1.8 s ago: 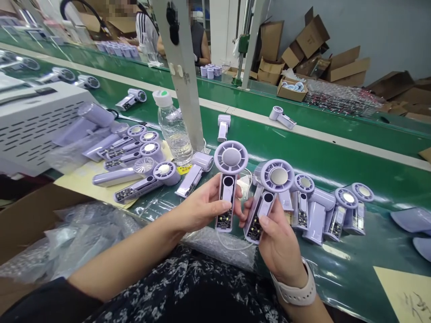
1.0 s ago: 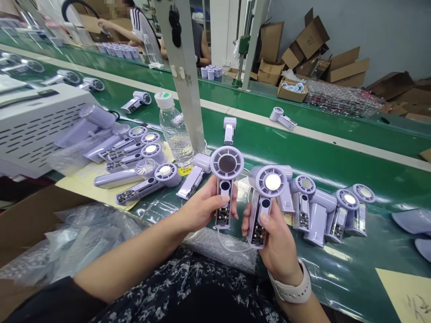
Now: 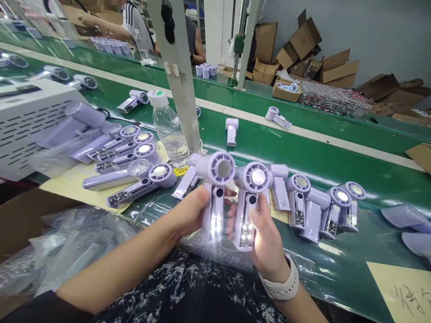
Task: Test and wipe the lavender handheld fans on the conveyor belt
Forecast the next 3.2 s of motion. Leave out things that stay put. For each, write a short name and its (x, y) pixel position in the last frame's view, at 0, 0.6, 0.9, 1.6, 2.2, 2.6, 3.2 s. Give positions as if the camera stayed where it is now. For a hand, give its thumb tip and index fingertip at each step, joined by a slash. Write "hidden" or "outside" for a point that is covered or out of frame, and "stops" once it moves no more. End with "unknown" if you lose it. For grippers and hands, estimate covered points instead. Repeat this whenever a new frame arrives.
lavender handheld fan: (215, 191) (175, 198) (194, 211) (189, 193) (230, 207) (233, 199) (240, 198)
lavender handheld fan: (249, 202) (200, 199) (214, 218) (223, 189) (265, 215) (269, 208) (279, 207)
white wiping cloth: hidden (229, 180) (233, 196) hidden hidden hidden hidden
left hand: (211, 192)/(233, 203) (158, 176)/(187, 208) (175, 189)/(203, 226) (171, 197)/(205, 206) (221, 202)/(244, 192) (240, 203)/(248, 195) (239, 205)/(244, 179)
right hand: (247, 206)/(240, 191) (232, 179)/(225, 183) (220, 195)/(224, 173) (218, 201)/(217, 184) (275, 211)/(264, 198) (277, 195)/(262, 209) (292, 195)/(279, 182)

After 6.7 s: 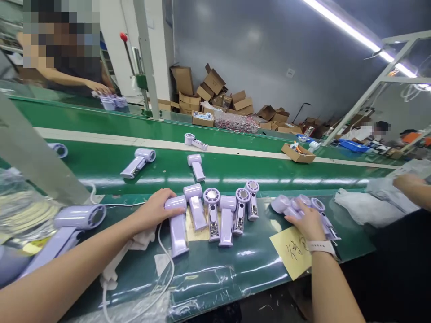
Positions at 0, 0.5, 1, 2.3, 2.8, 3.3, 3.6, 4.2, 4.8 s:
lavender handheld fan: (177, 224) (60, 263) (27, 251) outside outside outside outside outside outside
lavender handheld fan: (196, 166) (205, 170) (133, 216) (131, 218) (130, 225) (83, 228) (127, 249) (154, 280) (162, 304)
white wiping cloth: (128, 251) (128, 251) (128, 251) (128, 251) (128, 251) (128, 251) (123, 233) (125, 234) (95, 258)
white charging cable: (168, 265) (168, 265) (168, 265) (140, 244) (152, 241) (161, 244) (144, 321) stops
left hand: (185, 210)/(177, 204) (64, 235)/(86, 241) outside/(64, 224) outside/(4, 268) outside/(13, 286) unknown
right hand: (288, 216)/(297, 202) (203, 172)/(206, 168) (82, 265)/(69, 232) (62, 313)/outside (74, 298)/outside (81, 290)/(85, 299) (126, 226)/(111, 234) (96, 235)/(93, 239) (64, 285)/(21, 282)

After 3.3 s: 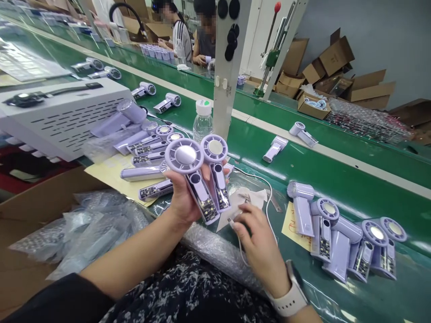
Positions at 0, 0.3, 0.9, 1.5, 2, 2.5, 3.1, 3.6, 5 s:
lavender handheld fan: (193, 178) (211, 202) (231, 229) (232, 238) (208, 218) (235, 182) (255, 202) stops
lavender handheld fan: (217, 169) (233, 199) (257, 241) (256, 263) (222, 226) (306, 221) (317, 235) (323, 236) (328, 240)
white wiping cloth: (244, 201) (253, 192) (273, 200) (255, 205) (261, 204) (266, 203) stops
white charging cable: (269, 215) (267, 267) stops
left hand: (177, 163)/(208, 181) (192, 186)/(224, 206) (214, 205)/(240, 240) (232, 200)/(244, 248) (197, 189)/(223, 221) (232, 184)/(244, 180) (268, 227)/(261, 207) (264, 218)/(259, 203) (265, 218)/(261, 207)
right hand: (238, 218)/(235, 224) (261, 189)/(251, 189) (270, 192)/(257, 191) (251, 216)/(233, 198) (249, 180)/(259, 155) (280, 227)/(281, 208) (294, 233)/(282, 225) (294, 234)/(285, 226) (298, 229)/(286, 221)

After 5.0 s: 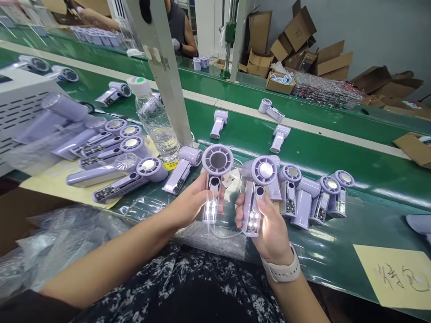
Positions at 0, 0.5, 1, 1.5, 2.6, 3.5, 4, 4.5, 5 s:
lavender handheld fan: (214, 181) (217, 186) (219, 190) (221, 199) (170, 199) (196, 214) (186, 212) (190, 221) (157, 215)
lavender handheld fan: (257, 193) (253, 195) (254, 201) (260, 212) (196, 197) (213, 200) (209, 197) (211, 196) (182, 188)
white wiping cloth: (232, 182) hidden hidden hidden (228, 161) (232, 174) (258, 178) (232, 181) (240, 166)
left hand: (223, 192)/(222, 184) (222, 181)/(223, 187) (218, 180)/(223, 181) (218, 191)/(225, 182) (159, 171)/(184, 197) (183, 196)/(213, 206) (170, 184)/(201, 207) (179, 215)/(207, 219) (129, 192)/(173, 209)
right hand: (255, 195)/(247, 191) (250, 196)/(242, 198) (265, 193)/(248, 193) (273, 204)/(254, 198) (227, 166)/(221, 168) (234, 173)/(229, 165) (261, 161)/(256, 170) (213, 179)/(219, 163) (230, 156)/(234, 151)

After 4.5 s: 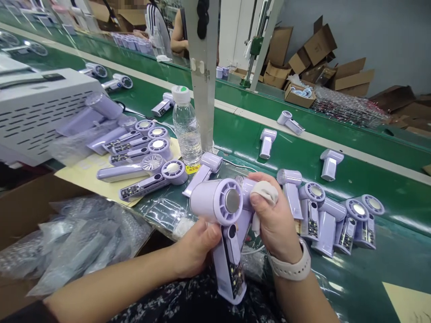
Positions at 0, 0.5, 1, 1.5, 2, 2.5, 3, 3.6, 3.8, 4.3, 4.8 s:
lavender handheld fan: (225, 235) (193, 223) (160, 211) (78, 226) (200, 238) (223, 237) (222, 207) (202, 219) (189, 217) (238, 214) (267, 215)
lavender handheld fan: (246, 211) (218, 199) (187, 192) (124, 203) (225, 212) (243, 208) (249, 188) (233, 192) (220, 191) (264, 189) (303, 234)
lavender handheld fan: (331, 163) (331, 163) (331, 163) (331, 163) (331, 163) (331, 163) (349, 165) (269, 153) (255, 151) (242, 165) (228, 182)
lavender handheld fan: (267, 143) (267, 143) (267, 143) (267, 143) (267, 143) (267, 143) (267, 143) (267, 138) (267, 136) (261, 151) (257, 163)
white wiping cloth: (263, 196) (266, 179) (234, 194) (234, 194) (250, 189) (266, 189) (263, 202) stops
left hand: (220, 228)/(238, 233) (172, 198)/(205, 219) (140, 198)/(183, 208) (47, 188)/(112, 210) (187, 218)/(220, 234) (217, 225)/(235, 226) (208, 180)/(236, 208) (192, 204)/(224, 215) (179, 198)/(211, 214) (237, 197)/(255, 204) (269, 214)/(284, 211)
right hand: (247, 192)/(249, 175) (257, 168)/(259, 163) (225, 161)/(226, 154) (230, 162)/(233, 169) (234, 186)/(238, 167) (258, 181)/(245, 179) (329, 156)/(325, 158) unknown

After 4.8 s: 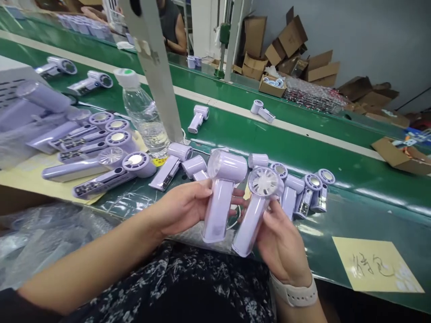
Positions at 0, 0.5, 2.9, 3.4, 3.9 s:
lavender handheld fan: (221, 193) (223, 199) (148, 134) (213, 211) (202, 218)
lavender handheld fan: (257, 206) (262, 214) hidden hidden hidden
lavender handheld fan: (226, 147) (218, 160) stops
left hand: (221, 191)/(239, 188) (232, 200)/(234, 194) (128, 105)/(112, 62) (220, 196)/(214, 168) (205, 202)/(208, 165)
right hand: (264, 208)/(260, 191) (276, 202)/(259, 206) unknown

